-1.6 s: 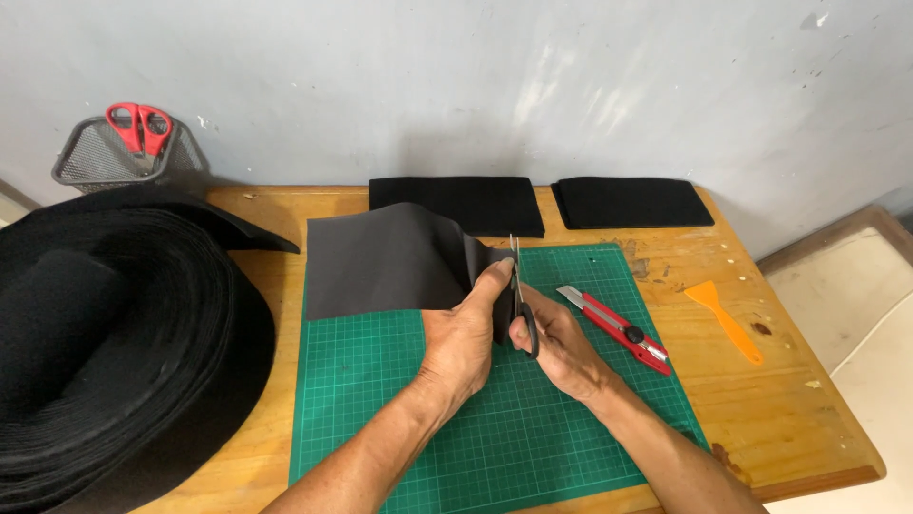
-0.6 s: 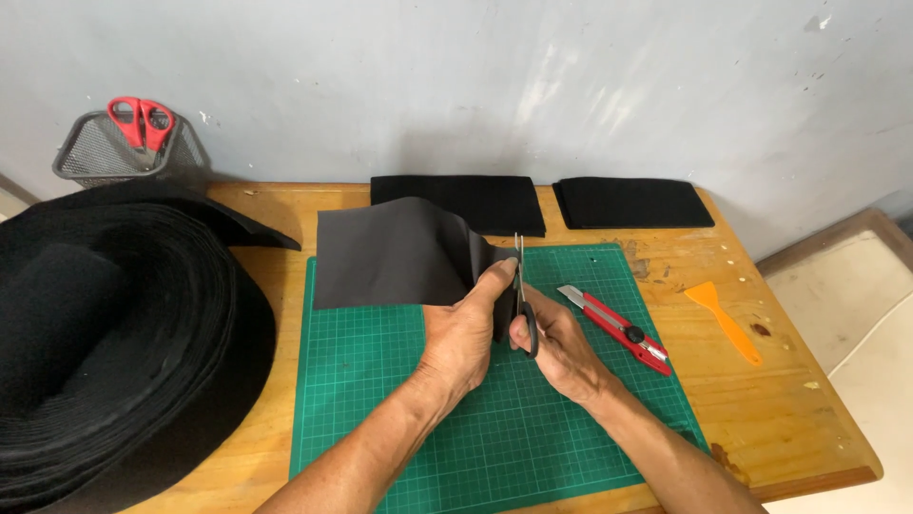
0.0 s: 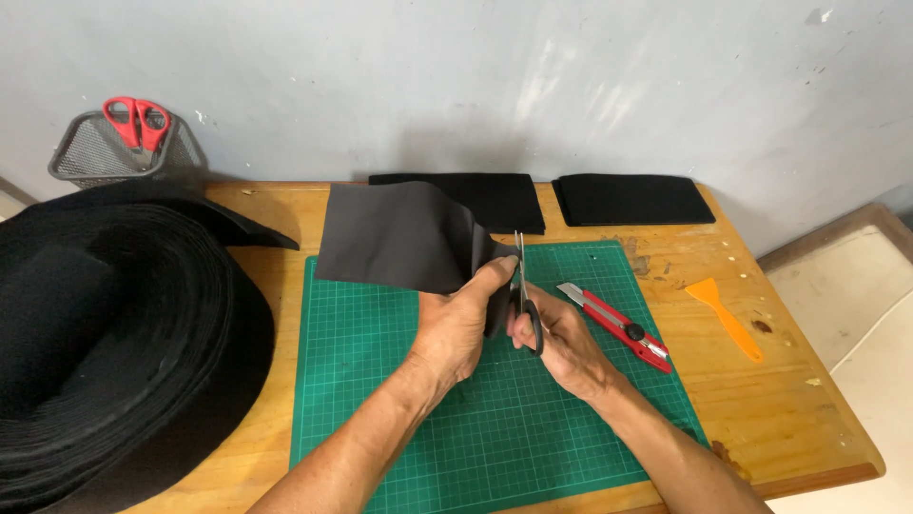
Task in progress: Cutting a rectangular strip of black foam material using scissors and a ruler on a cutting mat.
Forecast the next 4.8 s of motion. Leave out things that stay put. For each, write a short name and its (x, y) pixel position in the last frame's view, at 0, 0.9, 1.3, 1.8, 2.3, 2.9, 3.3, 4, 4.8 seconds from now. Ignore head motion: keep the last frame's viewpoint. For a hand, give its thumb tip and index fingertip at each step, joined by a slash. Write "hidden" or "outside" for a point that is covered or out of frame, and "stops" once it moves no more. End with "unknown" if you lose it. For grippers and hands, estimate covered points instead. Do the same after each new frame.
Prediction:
dark gray rectangular foam strip: (424, 241) (428, 225) (428, 219) (426, 214) (427, 214) (426, 213) (429, 226) (459, 284) (493, 367)
black-handled scissors: (525, 296) (528, 295) (529, 295) (526, 298) (523, 300) (524, 301) (598, 255) (534, 299) (561, 260)
left hand: (523, 270)/(510, 255) (520, 264)/(507, 242) (516, 263)/(505, 243) (507, 273)/(494, 252) (505, 271)/(489, 246) (498, 272)/(485, 256) (521, 276)/(499, 246) (439, 203)/(426, 187) (548, 283)/(528, 279)
right hand: (512, 314)/(509, 343) (519, 317)/(513, 344) (518, 318)/(518, 347) (521, 320)/(528, 351) (519, 324)/(535, 354) (518, 328)/(536, 354) (571, 287)/(565, 256) (527, 338)/(537, 302) (531, 290)/(560, 267)

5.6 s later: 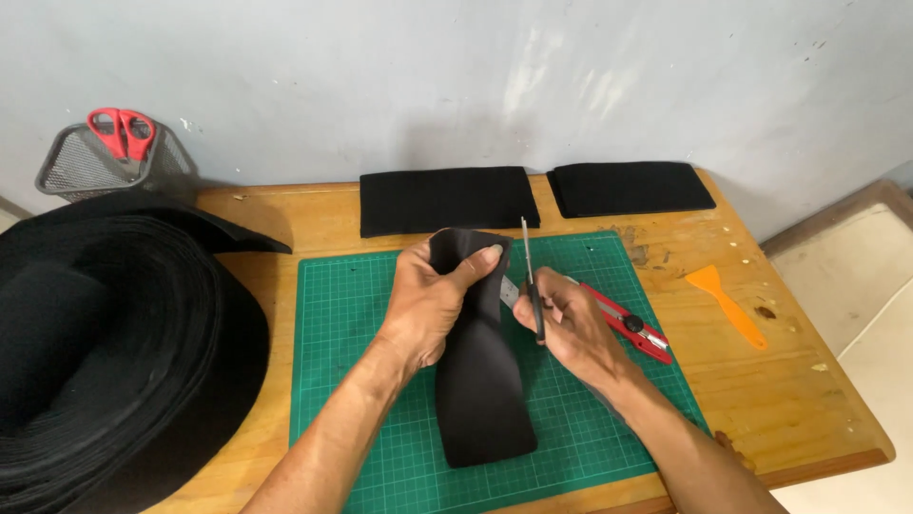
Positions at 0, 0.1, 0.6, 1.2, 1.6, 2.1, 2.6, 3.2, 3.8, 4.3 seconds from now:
dark gray rectangular foam strip: (478, 350) (486, 349) (504, 356) (499, 352) (506, 357) (510, 356) (510, 360) (510, 359) (499, 357) (486, 355)
right hand: (512, 305)/(522, 317) (507, 304)/(522, 325) (509, 302)/(524, 337) (515, 296)/(527, 325) (506, 300)/(518, 334) (505, 301)/(509, 333) (501, 306)/(510, 338) (503, 305)/(515, 340) stops

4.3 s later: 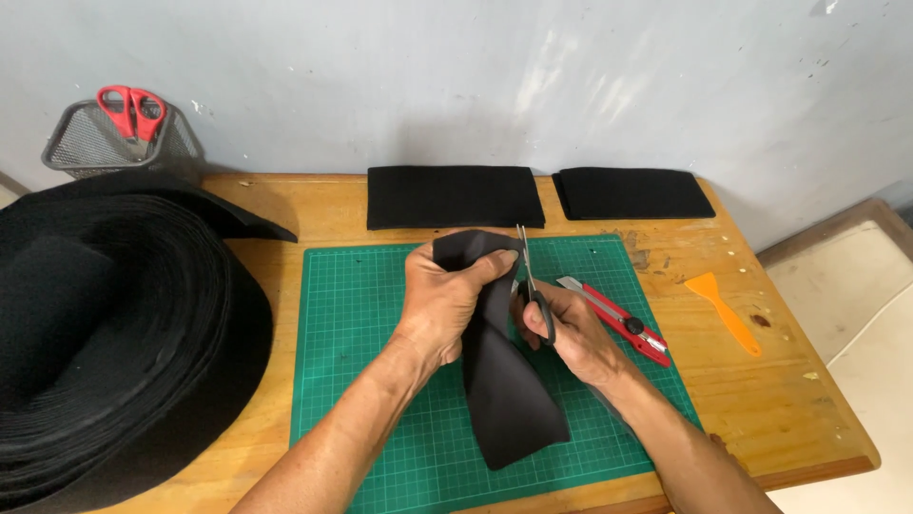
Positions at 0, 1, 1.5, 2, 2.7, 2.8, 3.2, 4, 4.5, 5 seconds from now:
dark gray rectangular foam strip: (494, 350) (483, 350) (473, 347) (468, 347) (447, 347) (445, 348) (444, 349) (456, 352) (475, 346) (473, 349)
left hand: (516, 247)/(502, 246) (513, 250)/(501, 244) (512, 255)/(500, 241) (509, 260)/(502, 243) (500, 265)/(490, 248) (501, 269)/(488, 250) (503, 268)/(493, 251) (505, 270)/(498, 246) (510, 249)/(493, 238) (512, 257)/(495, 242)

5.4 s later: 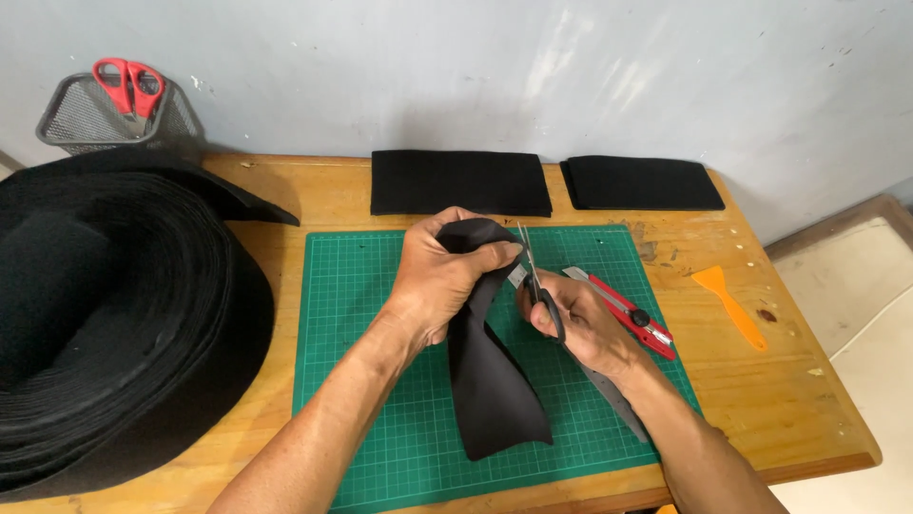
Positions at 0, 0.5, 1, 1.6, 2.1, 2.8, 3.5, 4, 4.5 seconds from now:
dark gray rectangular foam strip: (479, 343) (487, 344) (486, 344) (489, 344) (486, 341) (480, 339) (472, 337) (460, 337) (455, 338)
right hand: (521, 307)/(531, 333) (518, 305)/(533, 329) (519, 304)/(537, 329) (520, 304)/(535, 328) (516, 303)/(531, 329) (516, 307)/(538, 332) (514, 310)/(540, 332) (515, 313)/(545, 334) (520, 313)/(550, 339)

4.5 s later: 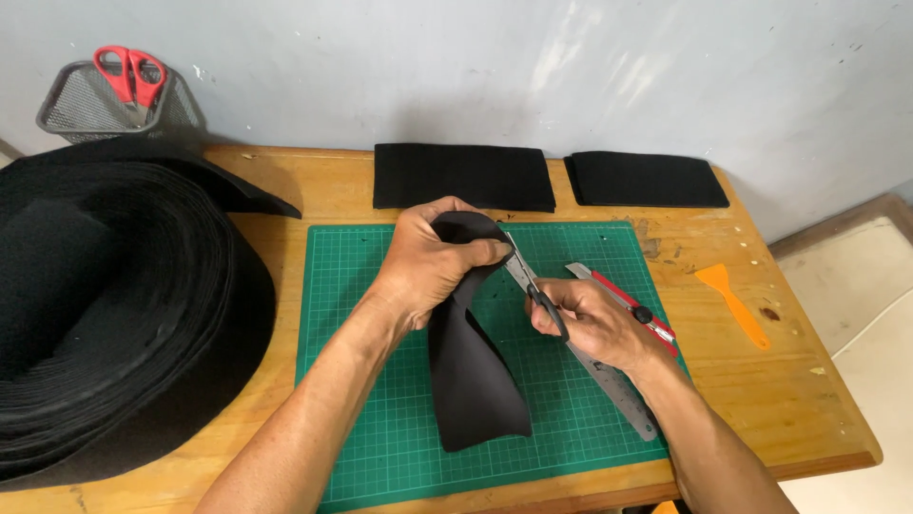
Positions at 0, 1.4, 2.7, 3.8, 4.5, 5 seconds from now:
dark gray rectangular foam strip: (458, 333) (495, 342) (484, 388) (493, 260) (489, 252) (506, 263)
black-handled scissors: (534, 287) (617, 227) (557, 260) (595, 241) stops
left hand: (511, 249)/(499, 226) (547, 266)/(529, 255) (546, 338)/(537, 338) (585, 283)/(554, 235) (565, 273)/(539, 251) (565, 285)/(544, 240)
right hand: (523, 308)/(553, 335) (581, 255)/(609, 226) (543, 299)/(558, 256) (564, 252)/(599, 232) (569, 262)/(606, 237) (573, 273)/(604, 233)

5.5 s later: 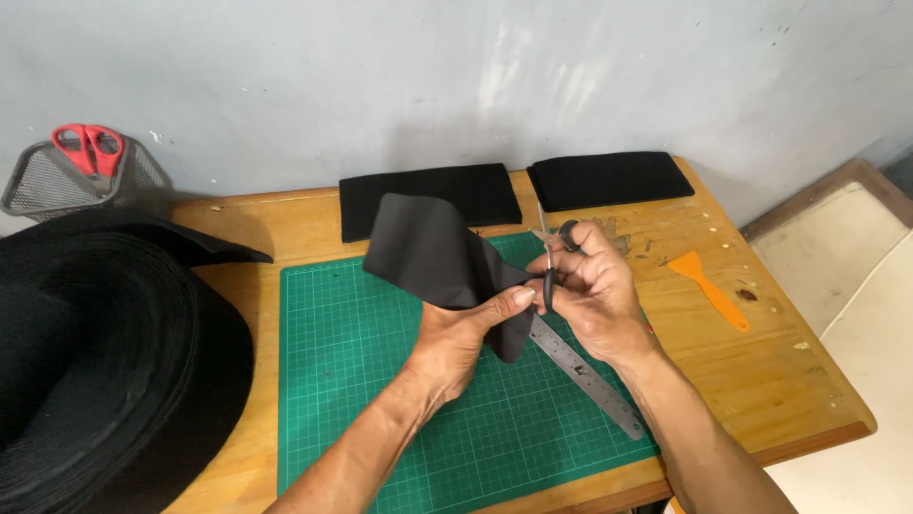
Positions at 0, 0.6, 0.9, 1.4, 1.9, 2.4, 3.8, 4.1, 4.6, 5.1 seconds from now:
dark gray rectangular foam strip: (445, 260) (369, 263) (362, 258) (381, 261) (379, 264) (373, 265) stops
black-handled scissors: (551, 253) (535, 270) (497, 290) (501, 287) (498, 289) (495, 292) (493, 294) (485, 294) stops
left hand: (540, 293)/(523, 279) (480, 256)/(460, 248) (464, 241)/(449, 240) (477, 250)/(452, 245) (484, 260)/(460, 252) (485, 255)/(455, 245) (482, 258)/(460, 253) stops
right hand: (527, 288)/(556, 245) (517, 292)/(516, 289) (477, 315)/(487, 325) (487, 303)/(494, 328) (481, 308)/(491, 336) (477, 311)/(489, 340) (477, 317)/(491, 344) (451, 306)/(464, 328) (441, 308)/(438, 323) (448, 310)/(452, 323)

